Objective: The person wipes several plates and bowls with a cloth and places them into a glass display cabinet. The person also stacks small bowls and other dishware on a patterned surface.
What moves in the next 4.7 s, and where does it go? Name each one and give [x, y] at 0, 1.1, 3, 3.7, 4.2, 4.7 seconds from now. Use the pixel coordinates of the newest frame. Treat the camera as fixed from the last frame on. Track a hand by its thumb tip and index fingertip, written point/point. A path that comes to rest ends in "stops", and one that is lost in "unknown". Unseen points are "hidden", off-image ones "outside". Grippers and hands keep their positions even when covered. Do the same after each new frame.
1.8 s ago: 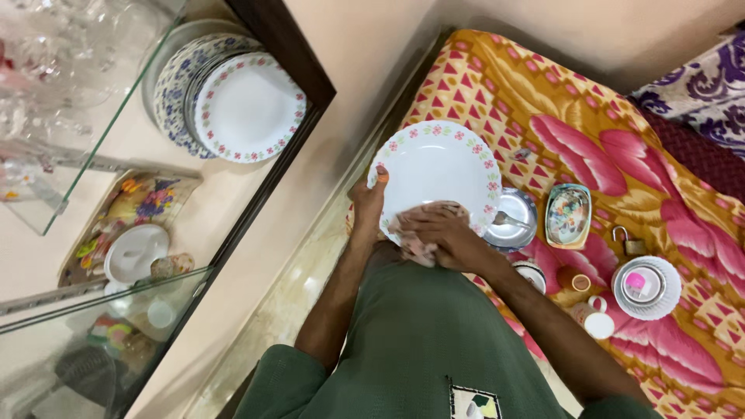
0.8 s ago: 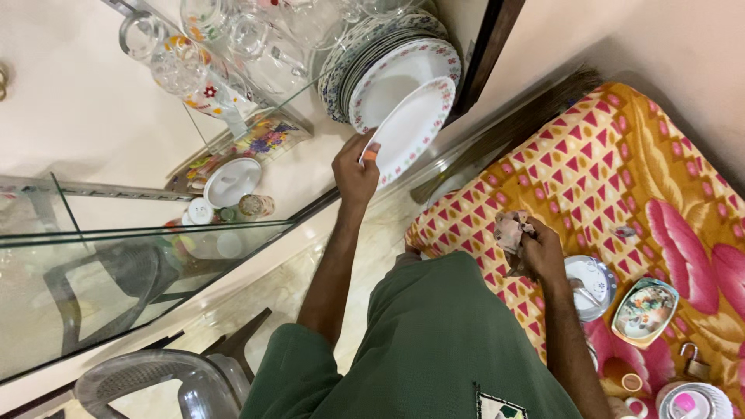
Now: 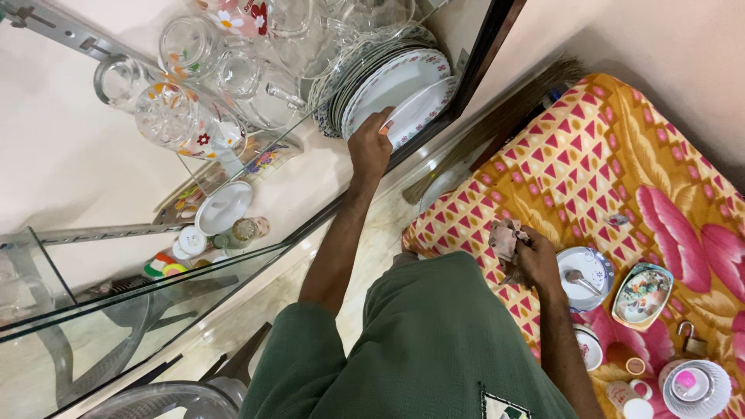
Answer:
white plate with pink floral rim: [417, 113] [400, 98] [365, 101] stops
left hand: [379, 132]/[389, 105] [375, 108]/[368, 80] unknown
right hand: [520, 241]/[512, 235] [517, 243]/[510, 232] [723, 397]/[729, 375] outside/[652, 405] [644, 348]/[641, 326] [563, 303]/[557, 281]

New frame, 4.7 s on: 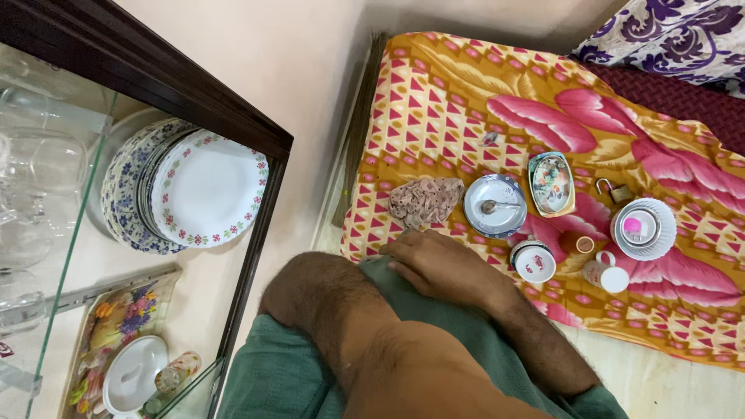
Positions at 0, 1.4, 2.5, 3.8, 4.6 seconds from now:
left hand: outside [408, 228]/[413, 222] [492, 216]/[494, 216] [451, 239]/[453, 233] [468, 236]/[470, 227]
right hand: [393, 270]/[385, 253] [484, 259]/[482, 247] [516, 265]/[514, 260] [557, 256]/[570, 255] [568, 252]/[575, 252]

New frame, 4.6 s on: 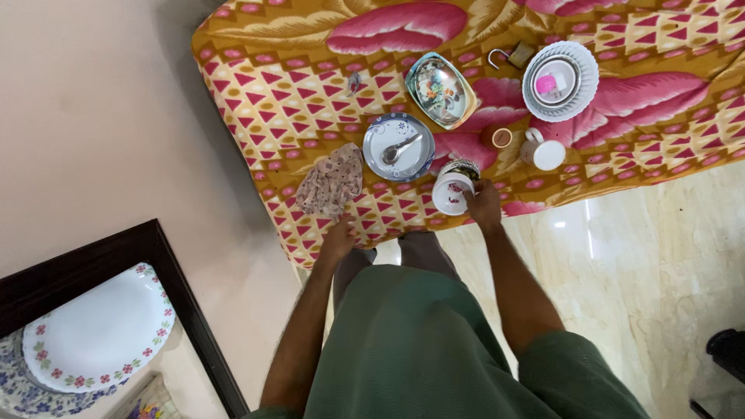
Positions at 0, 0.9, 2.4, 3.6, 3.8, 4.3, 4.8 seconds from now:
beige dotted cloth: [331, 182] [312, 188] [294, 266] [165, 317] [126, 341] [83, 408] outside
stack of small white bowls: [453, 193] [269, 303] [140, 368] [109, 388] [101, 394] outside [87, 399]
left hand: [355, 229]/[356, 216] [218, 299]/[256, 267] [48, 415]/[84, 358] outside/[46, 380] outside/[33, 388] outside outside/[16, 395]
right hand: [463, 189]/[471, 184] [278, 225]/[282, 222] [214, 296]/[214, 288] [69, 379]/[63, 362] outside/[18, 394] outside outside

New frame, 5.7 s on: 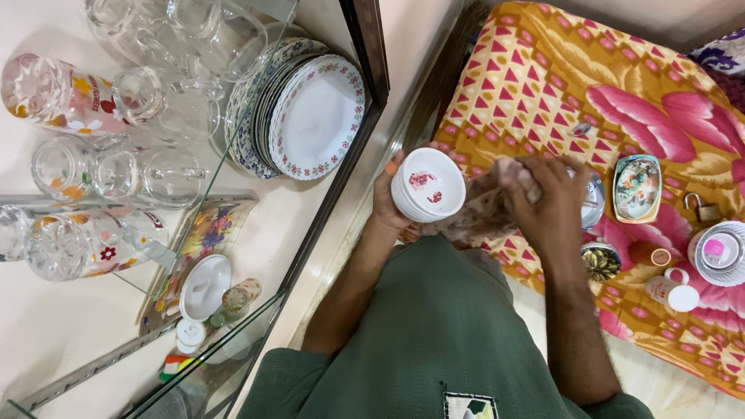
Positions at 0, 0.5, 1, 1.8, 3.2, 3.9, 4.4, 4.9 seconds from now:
stack of small white bowls: [428, 185] [453, 187] [460, 183] [455, 179] [452, 178] [466, 224] [532, 249] [630, 272]
left hand: [397, 151]/[438, 146] [436, 152]/[462, 153] [439, 150]/[468, 144] [434, 146]/[464, 139] [407, 144]/[458, 134] [450, 180]/[500, 168] [538, 190]/[575, 203] [627, 217]/[636, 229]
right hand: [513, 176]/[520, 159] [483, 202]/[487, 183] [489, 200]/[487, 180] [461, 214]/[465, 185] [459, 203]/[464, 179] [450, 268]/[458, 194] [515, 281]/[544, 218] [626, 297]/[671, 242]

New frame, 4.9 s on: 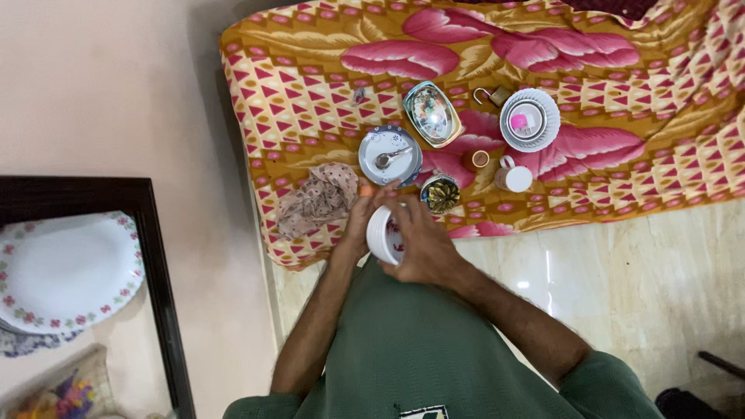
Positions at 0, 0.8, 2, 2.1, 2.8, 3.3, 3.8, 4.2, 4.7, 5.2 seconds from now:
stack of small white bowls: [389, 235] [404, 202] stops
steel spoon: [391, 157] [391, 157] [391, 157] [391, 157] [391, 157] [391, 157] [391, 158] [430, 125] [433, 127] [436, 121]
left hand: [369, 185]/[398, 181] [353, 255]/[361, 253] [359, 239]/[364, 236] [357, 238]/[362, 236] [352, 230]/[358, 228] [359, 218]/[363, 216] [356, 225]/[360, 223] [357, 223]/[362, 222] [356, 224]/[360, 222] [350, 235]/[353, 231]
right hand: [385, 265]/[382, 200] [405, 220]/[393, 182] [403, 190]/[403, 170] [403, 188]/[401, 170] [397, 164]/[396, 142] [416, 155]/[413, 135] [404, 152]/[404, 157] [439, 132]/[434, 137] [426, 133]/[429, 138] [409, 142]/[416, 140]

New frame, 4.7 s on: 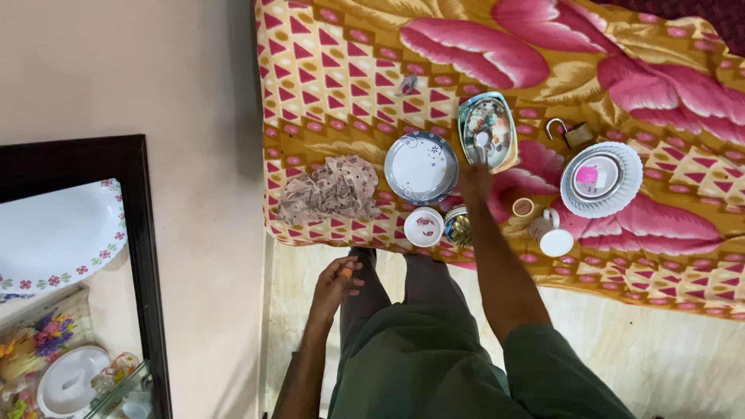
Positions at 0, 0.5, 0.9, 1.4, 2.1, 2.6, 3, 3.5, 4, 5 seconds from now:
beige dotted cloth: [329, 190] [329, 190] [329, 190] [329, 190] [329, 190] [329, 190] [329, 190] [329, 190] [341, 185] [265, 204]
blue-rimmed floral plate: [421, 168] [426, 162] [428, 168] [378, 261] [289, 270] [229, 308] [184, 330] [201, 309] [173, 327] [159, 340]
blue-rimmed floral plates: hidden hidden hidden hidden [275, 299] [206, 303] [194, 302] hidden hidden hidden
left hand: [349, 265]/[356, 258] [340, 273]/[346, 264] [337, 254]/[344, 244] [305, 244]/[337, 227] [230, 301]/[237, 281] [166, 312]/[168, 285] [161, 316]/[167, 284] [170, 310]/[180, 285] [119, 363]/[154, 320] [133, 375]/[149, 343]
right hand: [469, 158]/[472, 163] [447, 161]/[456, 158] [455, 170]/[453, 164] [408, 241]/[405, 213] [345, 244]/[342, 228] [271, 271]/[276, 255] [207, 292]/[215, 271] [239, 261]/[238, 245] [312, 206]/[327, 161] [136, 354]/[80, 343]

